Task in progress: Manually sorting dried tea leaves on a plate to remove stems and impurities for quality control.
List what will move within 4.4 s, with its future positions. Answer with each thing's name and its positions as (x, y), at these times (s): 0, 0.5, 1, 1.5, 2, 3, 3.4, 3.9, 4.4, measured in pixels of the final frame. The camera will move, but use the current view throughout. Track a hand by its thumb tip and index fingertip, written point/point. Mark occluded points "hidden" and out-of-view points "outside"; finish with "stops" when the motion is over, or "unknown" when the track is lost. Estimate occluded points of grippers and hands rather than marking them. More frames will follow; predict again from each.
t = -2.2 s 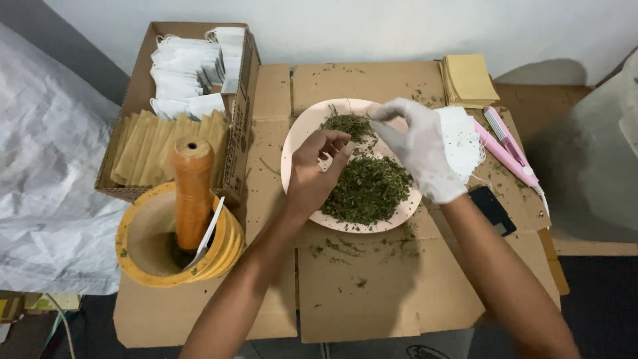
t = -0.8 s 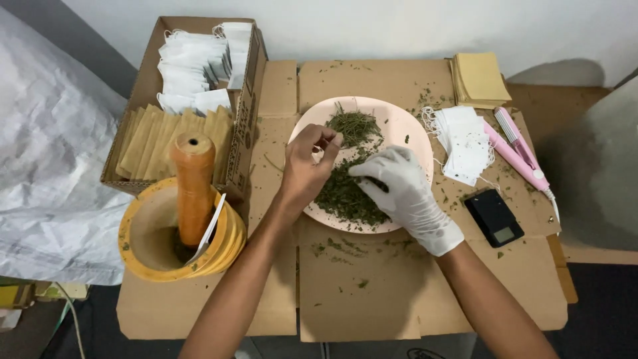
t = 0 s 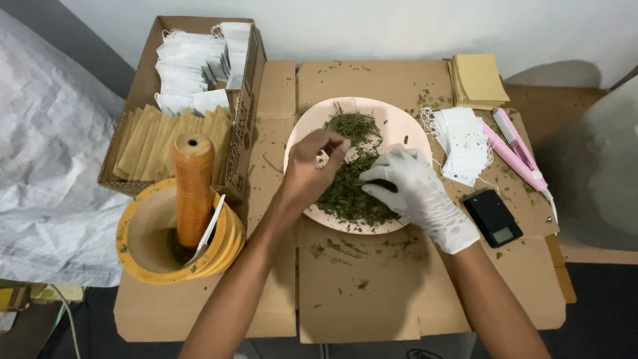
thin dried tea stem: hidden (368, 168) (366, 168) (366, 170) (366, 166) (359, 110) hidden hidden hidden
left hand: (345, 144)/(347, 148) (366, 171)/(369, 162) (362, 164)/(363, 163) (366, 167)/(364, 165) (365, 163)/(363, 165) (337, 137)/(340, 140) (336, 137)/(345, 143) (349, 142)/(352, 154) (357, 158)/(351, 169)
right hand: (363, 190)/(365, 180) (370, 177)/(375, 166) (367, 175)/(372, 168) (366, 179)/(370, 172) (363, 177)/(368, 163) (362, 116)/(365, 110) (352, 176)/(355, 159) (358, 184)/(350, 168) (380, 191)/(382, 166)

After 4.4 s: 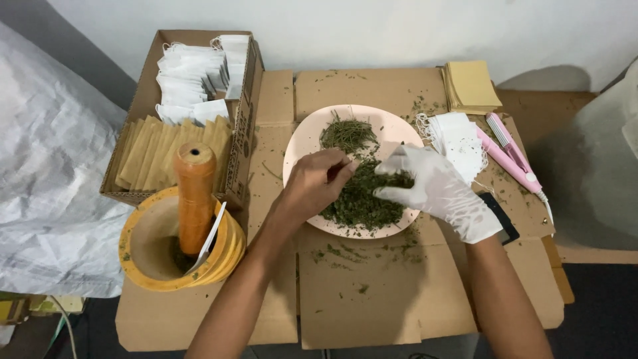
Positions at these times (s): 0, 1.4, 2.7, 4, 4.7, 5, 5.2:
left hand: (354, 163)/(348, 175) (345, 152)/(349, 152) (358, 170)/(361, 164) (353, 162)/(354, 160) (363, 169)/(364, 165) stops
right hand: (377, 195)/(379, 171) (367, 191)/(368, 184) (372, 175)/(375, 170) (383, 196)/(383, 188) (371, 174)/(376, 171) stops

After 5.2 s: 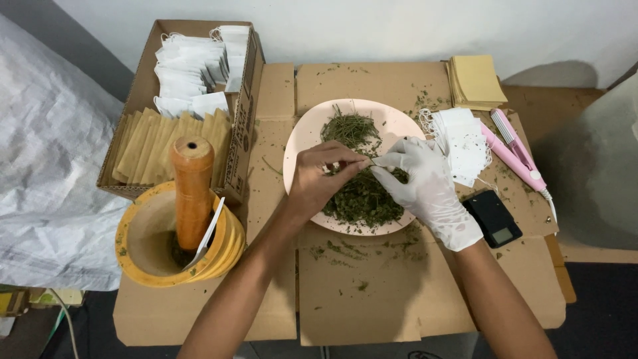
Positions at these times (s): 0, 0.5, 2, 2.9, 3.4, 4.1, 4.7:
left hand: (365, 161)/(368, 157) (363, 162)/(366, 157) (368, 163)/(367, 159) (367, 163)/(371, 159) (371, 162)/(374, 158) (365, 155)/(362, 155) (346, 143)/(345, 135)
right hand: (373, 168)/(379, 166) (375, 174)/(376, 171) (372, 169)/(376, 164) (377, 177)/(379, 175) (376, 175)/(381, 174) (363, 176)/(369, 169) (379, 142)/(382, 141)

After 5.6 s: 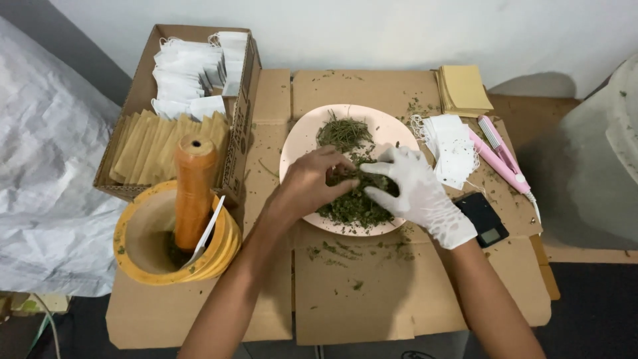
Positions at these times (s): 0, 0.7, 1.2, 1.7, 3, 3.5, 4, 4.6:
thin dried tea stem: hidden (360, 181) (360, 182) (364, 178) (345, 116) hidden hidden hidden
left hand: (352, 183)/(352, 170) (354, 188)/(355, 183) (355, 187)/(353, 183) (357, 182)/(357, 177) (346, 122)/(340, 118) (341, 172)/(341, 170) (341, 193)/(341, 188) (338, 180)/(340, 175)
right hand: (365, 193)/(365, 172) (365, 186)/(367, 179) (364, 184)/(366, 178) (369, 175)/(368, 170) (374, 173)/(373, 163) (358, 194)/(356, 183) (360, 185)/(360, 177) (361, 184)/(361, 176)

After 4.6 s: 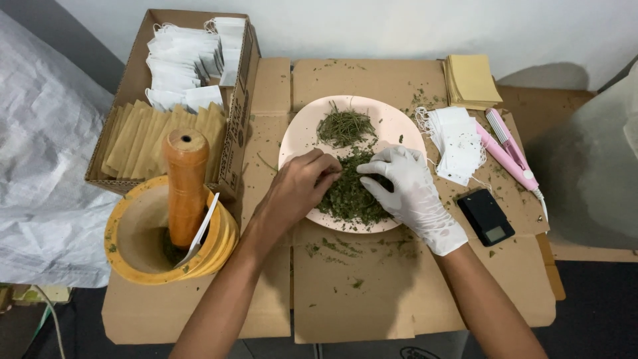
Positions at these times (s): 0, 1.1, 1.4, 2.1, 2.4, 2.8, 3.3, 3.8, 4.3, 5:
thin dried tea stem: hidden (354, 162) (371, 146) (359, 112) hidden hidden hidden hidden hidden hidden
left hand: (337, 176)/(339, 171) (343, 163)/(341, 156) (332, 153)/(330, 147) (343, 170)/(333, 154) (359, 193)/(350, 163) (349, 184)/(349, 180) (351, 182)/(349, 177) (353, 181)/(351, 171) (356, 186)/(354, 169) (357, 181)/(353, 179)
right hand: (362, 180)/(362, 172) (358, 174)/(360, 169) (371, 153)/(376, 147) (365, 118)/(367, 115) (370, 171)/(371, 157) (362, 185)/(362, 173) (370, 199)/(388, 179) (377, 187)/(380, 178) (369, 177)/(364, 172) (361, 173)/(355, 160)

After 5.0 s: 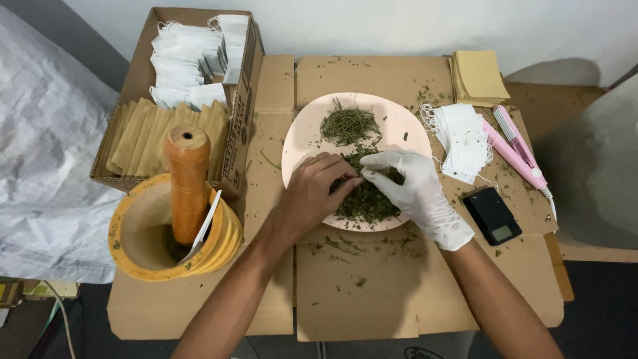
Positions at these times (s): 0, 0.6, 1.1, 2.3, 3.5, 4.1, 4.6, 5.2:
thin dried tea stem: hidden hidden hidden (358, 175) (360, 170) (356, 167) (361, 165) (351, 105)
left hand: (360, 179)/(356, 178) (347, 166)/(344, 164) (343, 175)/(343, 174) (354, 178)/(353, 177) (354, 178)/(355, 176) (354, 175)/(353, 176) (354, 164)/(353, 160) (333, 152)/(335, 151)
right hand: (364, 172)/(357, 159) (364, 185)/(367, 168) (369, 173)/(368, 169) (365, 176)/(362, 170) (365, 173)/(362, 165) (358, 178)/(359, 163) (368, 168)/(366, 161) (354, 108)/(352, 103)

